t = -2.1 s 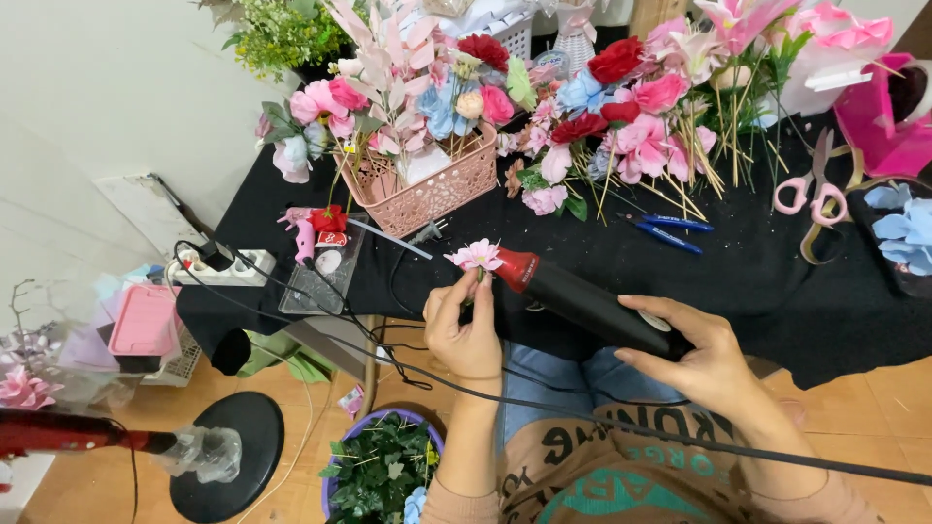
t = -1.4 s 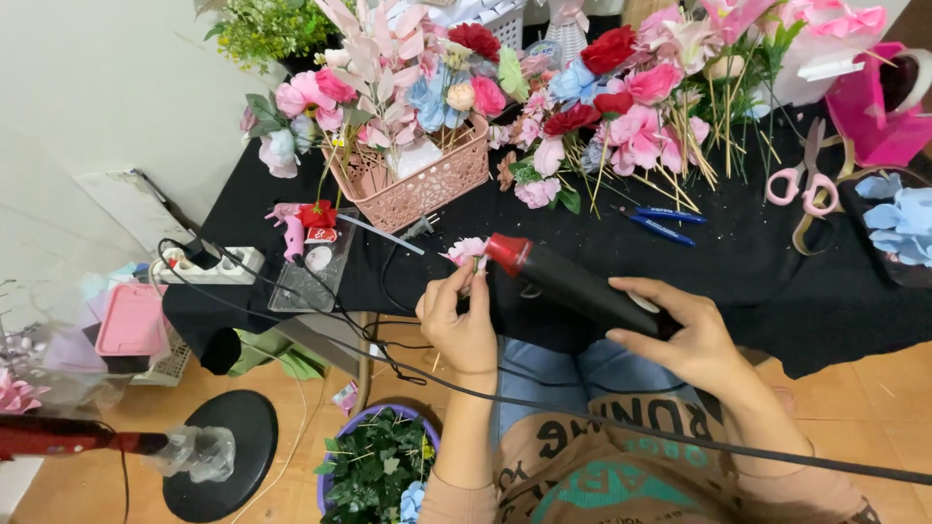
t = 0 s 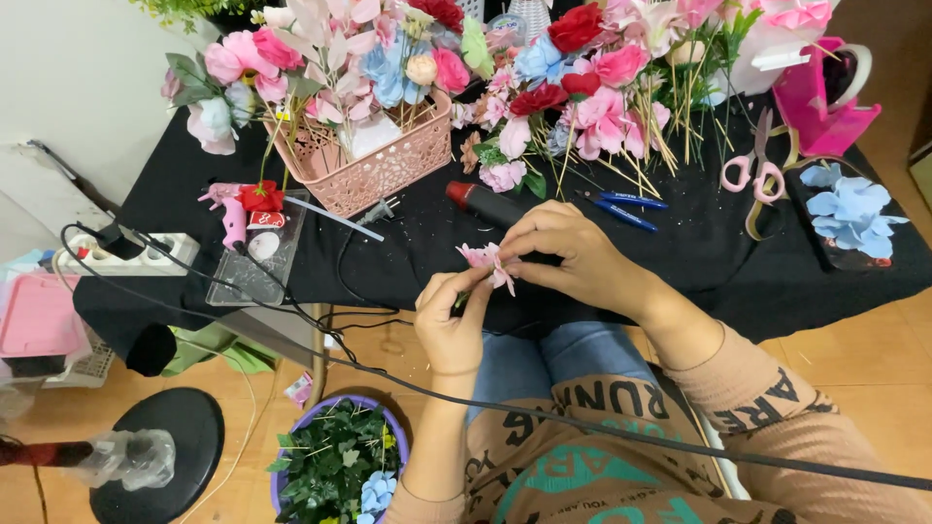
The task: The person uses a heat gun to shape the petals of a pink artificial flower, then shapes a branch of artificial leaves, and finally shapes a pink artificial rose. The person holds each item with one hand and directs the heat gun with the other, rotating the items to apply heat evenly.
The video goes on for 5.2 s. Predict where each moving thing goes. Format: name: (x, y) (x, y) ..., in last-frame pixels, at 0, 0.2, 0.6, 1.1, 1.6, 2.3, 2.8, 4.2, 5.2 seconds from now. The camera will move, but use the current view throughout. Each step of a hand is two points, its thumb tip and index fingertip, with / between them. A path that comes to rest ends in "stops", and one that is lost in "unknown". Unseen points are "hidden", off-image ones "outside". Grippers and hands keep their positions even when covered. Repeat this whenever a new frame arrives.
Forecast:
pale pink daisy-like flower sprig: (488, 265) (487, 265) (472, 251) (479, 253) (515, 226) (566, 246) (639, 36) (579, 72) (579, 72)
pale pink artificial leaf branch: (335, 44) (335, 44) (335, 44) (335, 44) (335, 44) (335, 44) (335, 44) (335, 44) outside
left hand: (496, 275)/(490, 267) (492, 276)/(488, 269) (476, 266)/(473, 262) (479, 271)/(470, 263) (515, 260)/(501, 238) (549, 254)/(553, 245) (514, 248)/(512, 232) (385, 153)/(377, 138) (329, 102)/(325, 97)
right hand: (503, 268)/(497, 262) (503, 271)/(497, 264) (501, 281)/(504, 236) (524, 258)/(528, 226) (528, 297)/(522, 287) (559, 311)/(554, 305) (622, 137)/(625, 124) (564, 192)/(561, 171) (539, 252)/(537, 211)

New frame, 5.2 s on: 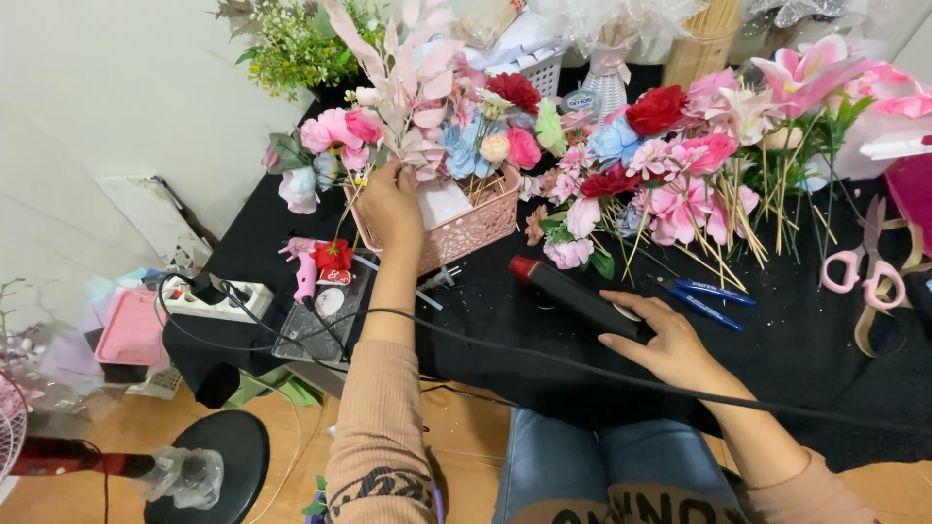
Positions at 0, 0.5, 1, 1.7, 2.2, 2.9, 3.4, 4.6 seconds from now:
black heat gun with red nozzle: (578, 298) (578, 298) (578, 298) (578, 298) (609, 289) (707, 348) (688, 336) (638, 294)
pale pink artificial leaf branch: (405, 84) (391, 75) (394, 83) (312, 96) (396, 133) (547, 296) (527, 345) (546, 357)
left hand: (406, 173)/(403, 169) (402, 171)/(404, 174) (391, 172)/(389, 159) (375, 150)/(364, 146) (458, 216)/(442, 187) (511, 374)/(509, 352) (447, 421)/(466, 379) (479, 416)/(487, 391)
right hand: (606, 341)/(606, 296) (603, 342)/(603, 295) (603, 345)/(603, 296) (605, 342)/(605, 296) (632, 339)/(635, 292) (728, 408)/(713, 357) (735, 387)/(714, 336) (684, 316)/(647, 273)

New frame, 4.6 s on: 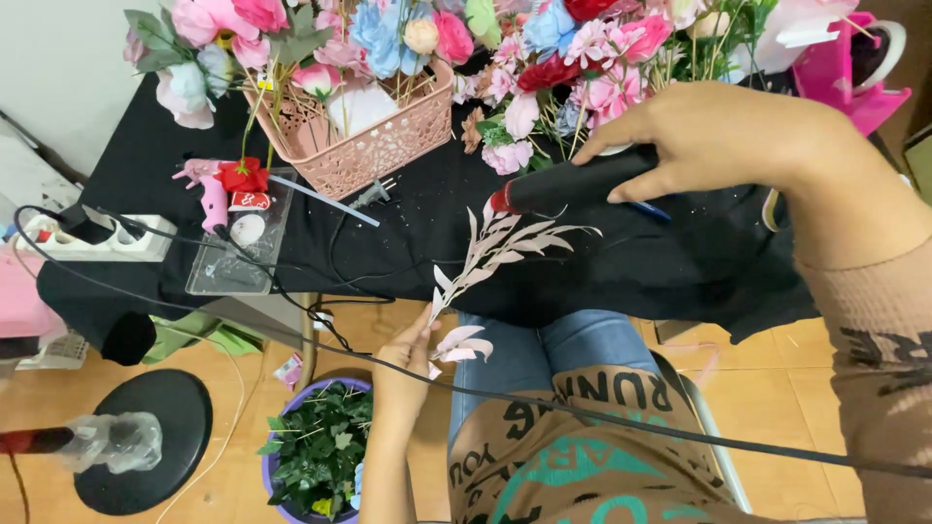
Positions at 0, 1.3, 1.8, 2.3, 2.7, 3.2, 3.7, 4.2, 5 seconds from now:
black heat gun with red nozzle: (577, 180) (604, 183) (607, 173) (537, 166) (526, 167) (527, 164) (517, 161) (509, 161) (510, 166)
pale pink artificial leaf branch: (488, 259) (471, 229) (472, 222) (460, 235) (455, 233) stops
left hand: (425, 328)/(431, 304) (361, 250)/(391, 236) (370, 206)/(398, 200) (360, 215)/(390, 211) (368, 210)/(390, 213) (366, 208)/(389, 209) (365, 214)/(386, 212) (366, 208)/(388, 210) (361, 215)/(385, 211)
right hand: (621, 198)/(584, 159) (649, 202)/(613, 166) (652, 191)/(614, 154) (583, 168)/(536, 149) (558, 163)/(525, 153) (554, 157)/(521, 155) (555, 138)/(534, 155) (545, 155)/(511, 153) (543, 147)/(509, 151)

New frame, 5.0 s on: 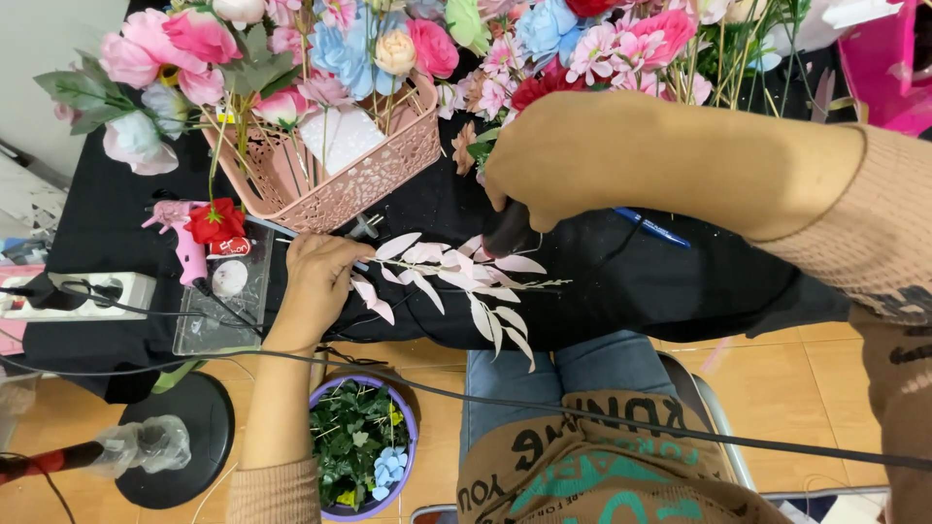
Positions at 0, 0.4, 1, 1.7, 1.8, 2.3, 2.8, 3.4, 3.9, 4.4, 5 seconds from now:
black heat gun with red nozzle: (508, 227) (518, 209) (596, 133) (554, 171) (565, 155) (673, 239) (565, 214) (532, 192) (488, 214) (544, 198) (521, 227)
pale pink artificial leaf branch: (449, 274) (447, 269) (435, 236) (429, 242) (420, 243) (415, 235) (402, 249) (396, 247) (390, 252) (408, 237) (403, 251)
left hand: (348, 261)/(373, 257) (338, 263)/(370, 256) (319, 262)/(347, 243) (320, 266)/(347, 248) (318, 262)/(339, 245) (326, 294)/(347, 259) (290, 295)/(319, 267) (294, 303)/(322, 267) (305, 300)/(326, 270) (322, 291)/(346, 266) (343, 289)/(354, 265)
right hand: (546, 209)/(507, 206) (548, 186)/(522, 187) (642, 133)/(591, 103) (596, 161)/(555, 149) (612, 158)/(563, 138) (735, 255)/(667, 222) (610, 231)/(561, 194) (570, 179)/(538, 177) (534, 231)/(485, 194) (600, 227)/(556, 182) (562, 250)/(518, 212)

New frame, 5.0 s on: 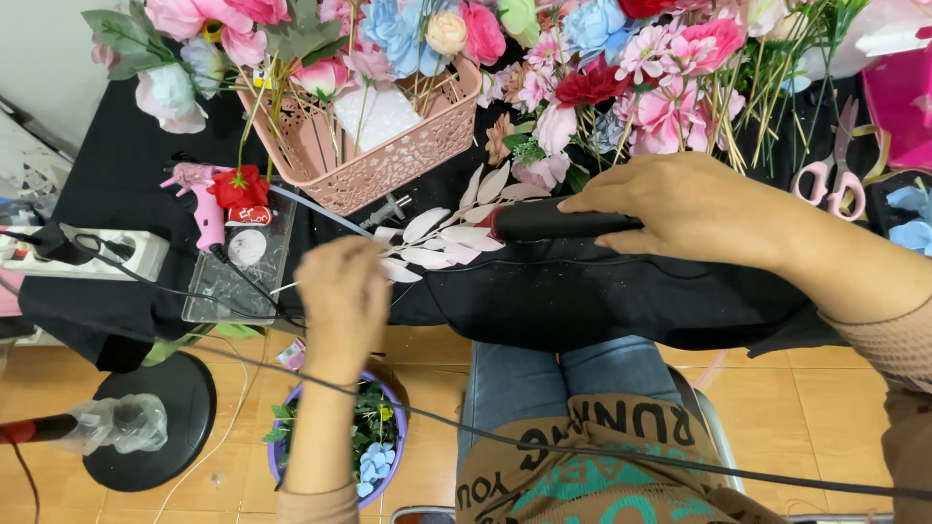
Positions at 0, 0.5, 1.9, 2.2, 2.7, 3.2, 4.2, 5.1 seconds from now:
black heat gun with red nozzle: (565, 220) (577, 207) (541, 213) (544, 208) (539, 208) (547, 207) (544, 206) (538, 201)
pale pink artificial leaf branch: (437, 236) (424, 231) (408, 235) (407, 235) (406, 234) (407, 233) stops
left hand: (373, 269)/(387, 246) (491, 260)/(471, 222) (484, 259)/(465, 240) (484, 258)/(467, 233) (485, 259)/(469, 232) (484, 261)/(467, 232) (486, 258)/(474, 222) (488, 255)/(479, 222)
right hand: (605, 245)/(563, 204) (627, 235)/(585, 192) (592, 238)/(548, 204) (603, 229)/(553, 193) (597, 216)/(543, 185) (601, 225)/(550, 189) (599, 226)/(546, 190) (595, 217)/(543, 184)

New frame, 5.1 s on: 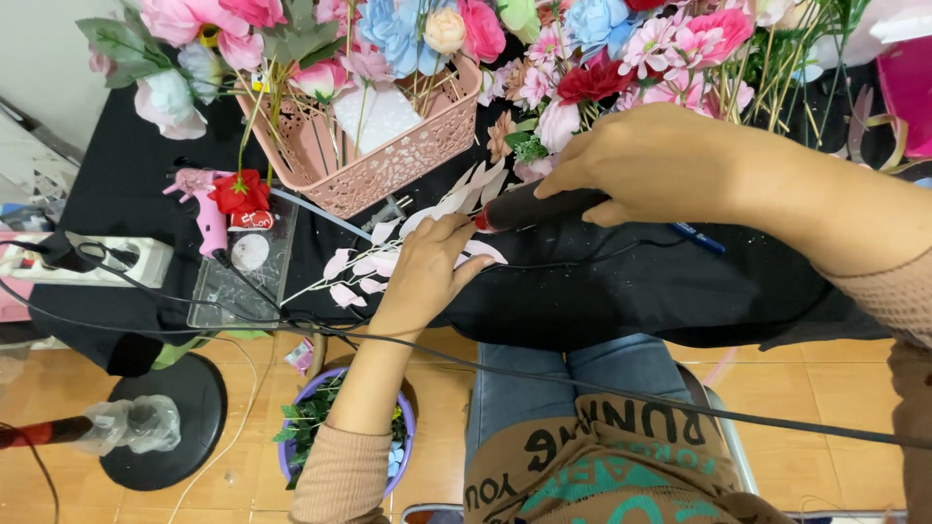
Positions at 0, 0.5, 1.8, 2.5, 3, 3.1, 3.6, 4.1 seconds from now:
black heat gun with red nozzle: (539, 205) (493, 217) (552, 210) (598, 222) (529, 246) (545, 248) (527, 245) (553, 242)
left hand: (490, 259)/(481, 225) (490, 263)/(474, 227) (429, 269)/(431, 264) (480, 256)/(468, 253) (467, 288)/(457, 266) (467, 290)/(456, 266) (463, 291)/(445, 266) (430, 275)/(446, 262)
right hand: (597, 221)/(544, 187) (515, 195)/(527, 195) (605, 231)/(561, 184) (650, 250)/(617, 202) (578, 270)/(539, 232) (597, 273)/(553, 234) (578, 267)/(531, 232) (605, 263)/(558, 220)

